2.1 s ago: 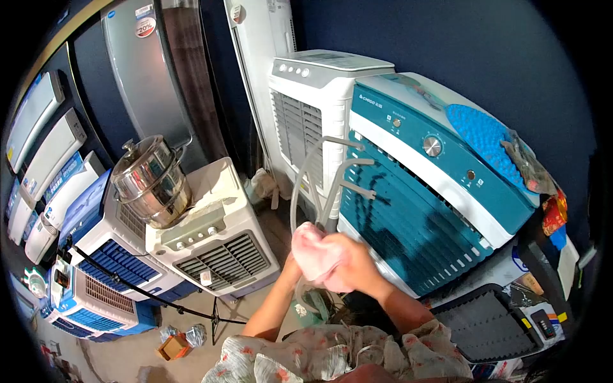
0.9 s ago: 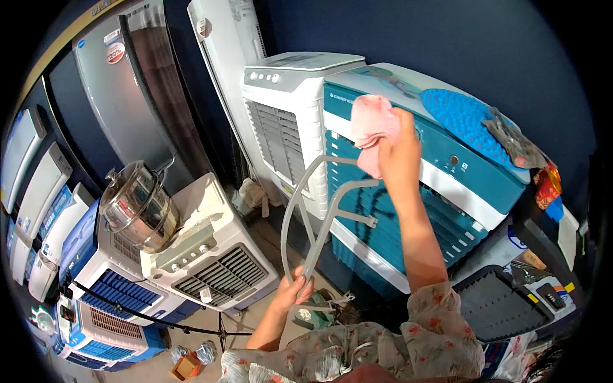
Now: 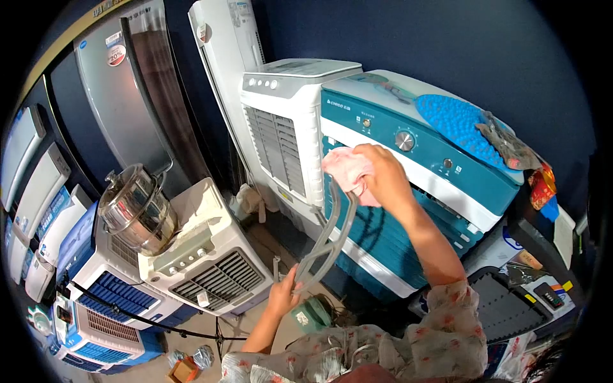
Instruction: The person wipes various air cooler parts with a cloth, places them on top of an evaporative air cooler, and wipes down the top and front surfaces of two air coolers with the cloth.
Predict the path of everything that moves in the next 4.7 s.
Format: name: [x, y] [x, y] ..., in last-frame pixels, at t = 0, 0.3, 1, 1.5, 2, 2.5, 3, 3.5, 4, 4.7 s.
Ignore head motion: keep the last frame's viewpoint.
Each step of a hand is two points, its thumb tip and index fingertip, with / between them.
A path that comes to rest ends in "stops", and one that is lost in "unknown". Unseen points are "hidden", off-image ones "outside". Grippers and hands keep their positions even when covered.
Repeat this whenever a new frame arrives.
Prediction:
pink cloth: [350, 172] [367, 170] [341, 224] [345, 206] [346, 262] [342, 267] [340, 267] [340, 255] [311, 249] [327, 256]
gray plastic frames: [319, 244] [321, 246] [317, 239] [323, 246] [309, 242] [324, 243] [322, 253] [307, 258] [300, 222] [303, 218]
left hand: [298, 286]/[295, 264] [296, 282]/[291, 265] [308, 270]/[301, 250] [319, 274]/[308, 256] [311, 260]/[315, 263] [320, 269]/[325, 278] [315, 262]/[322, 256] [304, 251]/[314, 249] [306, 238]/[312, 230] [300, 211]/[303, 205]
right hand: [372, 170]/[359, 153] [389, 174]/[378, 149] [347, 246]/[345, 232] [355, 222]/[355, 203] [350, 254]/[345, 236] [345, 258]/[337, 230] [343, 263]/[334, 232] [347, 253]/[339, 230] [325, 267]/[311, 249] [340, 278]/[327, 266]

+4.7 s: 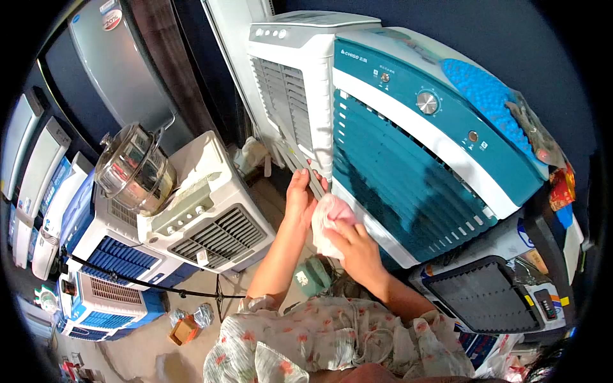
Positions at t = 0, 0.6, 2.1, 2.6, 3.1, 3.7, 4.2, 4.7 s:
pink cloth: [330, 222] [368, 236] [387, 240] [356, 222] [340, 223] [338, 223] [333, 223] [363, 192]
gray plastic frames: [307, 177] [312, 189] [310, 195] [301, 195] [317, 219] [316, 217] [303, 211] [300, 200]
left hand: [304, 169]/[308, 162] [291, 168]/[302, 166] [290, 186]/[300, 181] [279, 221]/[303, 199] [306, 251]/[314, 228] [304, 241]/[306, 235] [299, 222]/[305, 223] [301, 211]/[301, 214]
right hand: [343, 248]/[330, 234] [375, 253]/[378, 238] [394, 247]/[390, 228] [372, 237]/[362, 210] [345, 215]/[332, 202] [340, 212]/[333, 202] [337, 230]/[333, 210] [366, 199]/[368, 175]

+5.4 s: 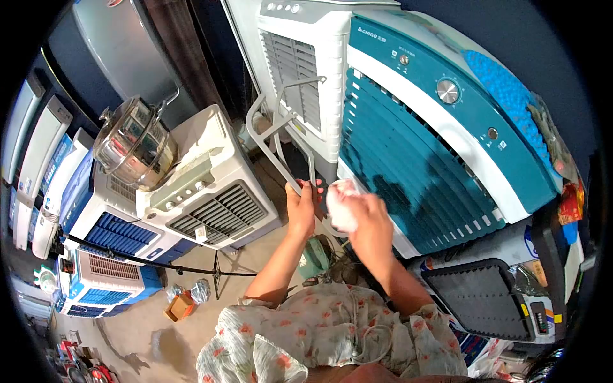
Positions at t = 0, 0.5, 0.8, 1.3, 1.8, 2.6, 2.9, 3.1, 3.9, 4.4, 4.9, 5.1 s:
pink cloth: [341, 205] [389, 197] [340, 217] [361, 233] [352, 213] [376, 220] [393, 185] [337, 186] [306, 192] [389, 178] [339, 204] [360, 175]
gray plastic frames: [295, 163] [290, 164] [295, 158] [288, 154] [297, 153] [312, 157] [321, 163] [338, 165] [328, 161] [286, 182] [311, 205] [317, 213]
left hand: [306, 182]/[304, 183] [295, 176]/[295, 180] [309, 179]/[306, 180] [296, 168]/[296, 170] [306, 172]/[306, 172] [311, 169]/[311, 170] [313, 178]/[314, 178] [327, 192]/[328, 188] [311, 205]/[308, 195] [286, 195]/[286, 191] [313, 230]/[312, 237] [318, 245]/[313, 250]
right hand: [353, 221]/[348, 200] [394, 183]/[393, 175] [348, 220]/[359, 188] [366, 239]/[363, 217] [355, 227]/[349, 210] [380, 231]/[373, 222] [396, 208]/[389, 189] [342, 204]/[335, 193] [314, 211]/[303, 193] [402, 170]/[394, 141] [352, 209]/[335, 188] [371, 172]/[360, 149]

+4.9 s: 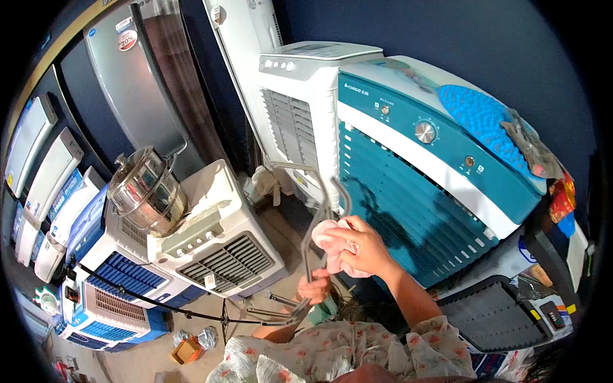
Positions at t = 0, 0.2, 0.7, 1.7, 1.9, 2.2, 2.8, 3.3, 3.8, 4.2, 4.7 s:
pink cloth: [335, 246] [352, 220] [351, 206] [354, 280] [369, 286] [353, 286] [348, 292] [401, 296] [464, 312] [487, 314] [547, 281]
gray plastic frames: [312, 249] [317, 256] [329, 257] [342, 242] [339, 248] [336, 247] [317, 252] [310, 160] [492, 82] [505, 103] [482, 120]
left hand: [316, 271]/[314, 277] [320, 284]/[316, 288] [326, 289]/[322, 293] [328, 283]/[325, 292] [331, 278]/[333, 289] [330, 275]/[337, 279] [322, 270]/[331, 267] [317, 175]/[323, 176] [489, 80]/[485, 89] [501, 99]/[497, 106] [484, 107]/[475, 109]
right hand: [348, 250]/[331, 232] [361, 216]/[350, 197] [351, 197]/[346, 176] [354, 276]/[351, 266] [370, 284]/[368, 269] [349, 296]/[356, 271] [354, 294]/[351, 282] [399, 298]/[404, 277] [463, 327]/[472, 297] [485, 329]/[495, 300] [544, 292]/[553, 273]

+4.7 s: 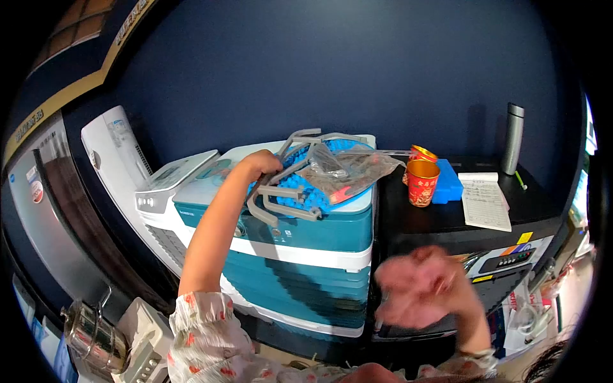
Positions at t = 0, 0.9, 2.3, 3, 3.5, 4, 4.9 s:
pink cloth: [414, 288] [454, 297] [370, 208] [338, 194] [311, 203] [302, 207] [258, 204]
gray plastic frames: [287, 179] hidden [287, 179] [261, 180] [248, 189] [236, 197] [212, 204]
round blue perforated mat: [308, 177] [308, 177] [308, 177] [281, 173] [288, 177] [256, 192] [232, 186]
clear plastic bag of parts: [347, 170] [347, 170] [347, 170] [302, 164] [293, 168] [271, 174] [240, 178]
left hand: [282, 167]/[278, 173] [398, 136]/[397, 133] [249, 212]/[262, 221] [232, 174]/[246, 183] [215, 184]/[229, 189] [210, 192]/[220, 195] [174, 198]/[186, 200]
right hand: [415, 302]/[418, 275] [459, 299]/[462, 276] [385, 177]/[375, 174] [338, 157]/[328, 164] [296, 166]/[292, 176] [302, 180]/[299, 182] [248, 178]/[253, 184]

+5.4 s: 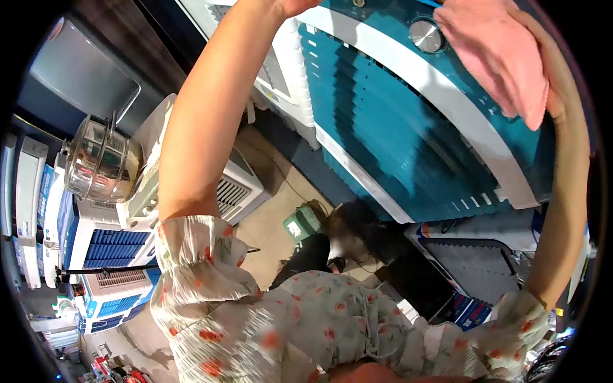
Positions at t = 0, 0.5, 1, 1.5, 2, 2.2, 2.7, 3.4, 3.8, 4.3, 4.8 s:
pink cloth: [496, 54] [495, 45] outside outside outside outside [471, 10] [526, 76] [548, 62] outside [540, 73]
round blue perforated mat: [428, 3] outside outside outside outside stops
right hand: [516, 6]/outside [511, 8]/[493, 15] outside outside outside [412, 144]/[411, 145] [318, 274]/[317, 275] [528, 93]/[527, 93] unknown

